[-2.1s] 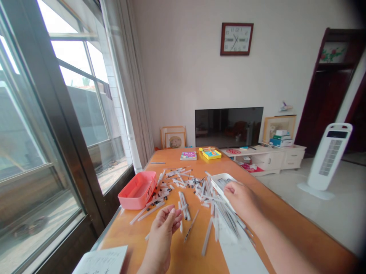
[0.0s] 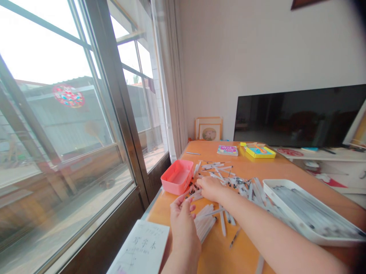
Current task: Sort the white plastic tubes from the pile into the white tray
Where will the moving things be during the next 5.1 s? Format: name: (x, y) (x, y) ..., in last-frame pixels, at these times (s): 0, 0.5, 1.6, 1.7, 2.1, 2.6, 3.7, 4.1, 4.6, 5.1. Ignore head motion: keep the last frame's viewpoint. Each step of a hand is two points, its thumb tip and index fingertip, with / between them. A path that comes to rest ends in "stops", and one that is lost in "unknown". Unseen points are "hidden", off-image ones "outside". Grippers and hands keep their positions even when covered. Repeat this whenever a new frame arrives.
white plastic tube: (193, 197) hidden (206, 197) (206, 196) (207, 197) (224, 205) (219, 201) (217, 200) (219, 201) (230, 206)
left hand: (190, 199)/(185, 196) (214, 210)/(212, 205) (210, 204)/(211, 205) (210, 204)/(211, 206) (212, 206)/(212, 207) (226, 217)/(227, 216) (223, 211)/(222, 212) (221, 208)/(219, 211) (222, 210)/(221, 211) (232, 219)/(231, 220)
right hand: (204, 190)/(201, 190) (223, 207)/(220, 207) (215, 173)/(217, 169) (214, 173)/(216, 169) (215, 171)/(216, 171) (235, 180)/(237, 180) (244, 181)/(241, 183) (240, 191)/(238, 191) (234, 187)/(233, 186) (242, 194)/(238, 191)

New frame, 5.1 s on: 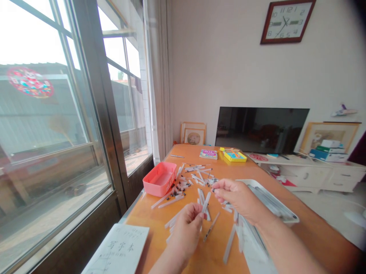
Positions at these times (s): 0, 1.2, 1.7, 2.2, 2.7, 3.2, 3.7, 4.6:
left hand: (206, 214)/(206, 215) (206, 219)/(209, 220) (207, 218)/(209, 219) (206, 218)/(208, 218) (208, 218)/(209, 217) (207, 216)/(207, 216) (209, 212)/(210, 218) (208, 212)/(207, 223)
right hand: (215, 192)/(213, 189) (218, 197)/(217, 200) (216, 191)/(222, 202) (214, 191)/(217, 199) (212, 191)/(218, 198) (211, 189)/(213, 196) (211, 187)/(209, 195) (204, 191)/(206, 201)

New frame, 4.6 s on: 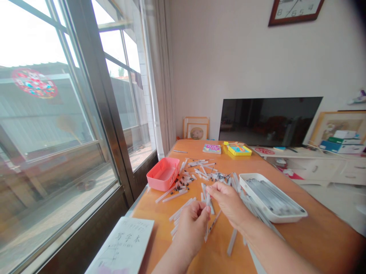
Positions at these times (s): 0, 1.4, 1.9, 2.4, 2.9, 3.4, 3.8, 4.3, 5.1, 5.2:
white plastic tube: (208, 201) (174, 196) (173, 196) (178, 195) (188, 199) (189, 199) (194, 202) (197, 204) (200, 206) (200, 205)
left hand: (211, 207)/(210, 217) (175, 189)/(175, 195) (174, 189)/(174, 195) (179, 190)/(178, 195) (189, 192)/(184, 199) (189, 193)/(185, 199) (195, 196)/(190, 202) (200, 200)/(195, 205) (203, 200)/(198, 204) (203, 200)/(199, 204)
right hand: (207, 186)/(210, 195) (195, 182)/(191, 182) (191, 183)/(190, 183) (205, 186)/(203, 185) (211, 216)/(213, 217) (211, 211)/(213, 214) (212, 210)/(210, 212) (217, 208)/(214, 209) stops

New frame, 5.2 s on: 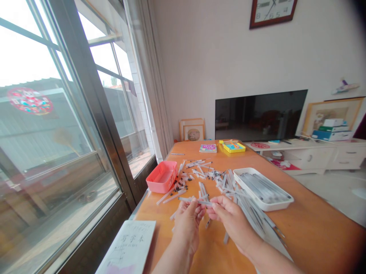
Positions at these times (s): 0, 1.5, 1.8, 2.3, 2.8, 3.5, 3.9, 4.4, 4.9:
white plastic tube: (196, 202) (204, 205) (215, 194) (228, 221) (219, 205) stops
white plastic tube: hidden hidden hidden hidden hidden (279, 156) (271, 179) hidden hidden
left hand: (198, 197)/(195, 201) (197, 194)/(193, 196) (198, 194)/(196, 194) (213, 203)/(212, 209) (204, 202)/(202, 200) stops
right hand: (212, 201)/(211, 204) (216, 212)/(215, 215) (227, 203)/(230, 211) (248, 195)/(248, 203) (262, 176)/(270, 177) (277, 164)/(274, 162) (272, 175)/(265, 173) (255, 174)/(256, 178) (260, 177)/(259, 174)

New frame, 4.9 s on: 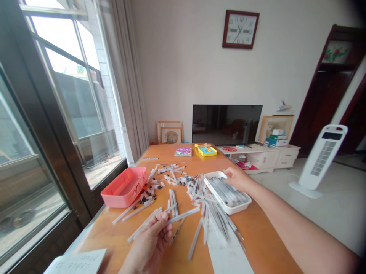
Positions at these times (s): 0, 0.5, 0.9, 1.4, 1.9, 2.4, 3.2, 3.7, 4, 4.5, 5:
white plastic tube: (184, 215) (185, 211) (187, 219) (227, 184) hidden hidden hidden hidden hidden hidden hidden
white paper notebook: (77, 263) (77, 263) (77, 263) (77, 263) (77, 263) (77, 263) (77, 263) (77, 263) (77, 263) outside outside
left hand: (167, 217)/(167, 215) (169, 218)/(168, 215) (177, 221)/(174, 221) (175, 218)/(173, 217) (174, 218)/(172, 219) (176, 219)/(174, 221) (165, 233)/(159, 212) (171, 225)/(174, 211) (169, 234)/(172, 219) outside outside
right hand: (226, 181)/(225, 179) (229, 182)/(228, 185) (203, 218)/(192, 212) (235, 189)/(232, 190) (227, 185)/(225, 183) (220, 191)/(217, 183) (223, 231)/(224, 234) (183, 234)/(178, 218) (168, 252)/(166, 233) outside outside

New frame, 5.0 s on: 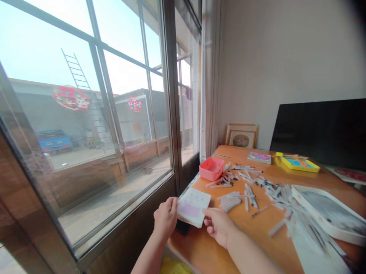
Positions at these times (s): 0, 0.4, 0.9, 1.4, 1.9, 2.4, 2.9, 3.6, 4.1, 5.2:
white paper notebook: (192, 206) (214, 194) (215, 201) (219, 197) stops
black smartphone: (182, 227) (185, 212) (187, 210) (193, 203) (203, 207) stops
left hand: (176, 199)/(178, 201) (179, 215)/(175, 205) (186, 224)/(177, 204) (193, 213)/(183, 206) (210, 229)/(195, 206) (213, 229)/(192, 205) (194, 209)/(195, 204) (195, 209)/(198, 202) (196, 210)/(199, 207) (194, 211)/(197, 206)
right hand: (202, 212)/(204, 212) (222, 200)/(223, 198) (225, 202)/(223, 199) (204, 208)/(197, 205) (212, 206)/(204, 205) (210, 205)/(202, 202) (211, 204)/(203, 202) (204, 219)/(203, 213) (212, 201)/(209, 211) (208, 208)/(204, 206)

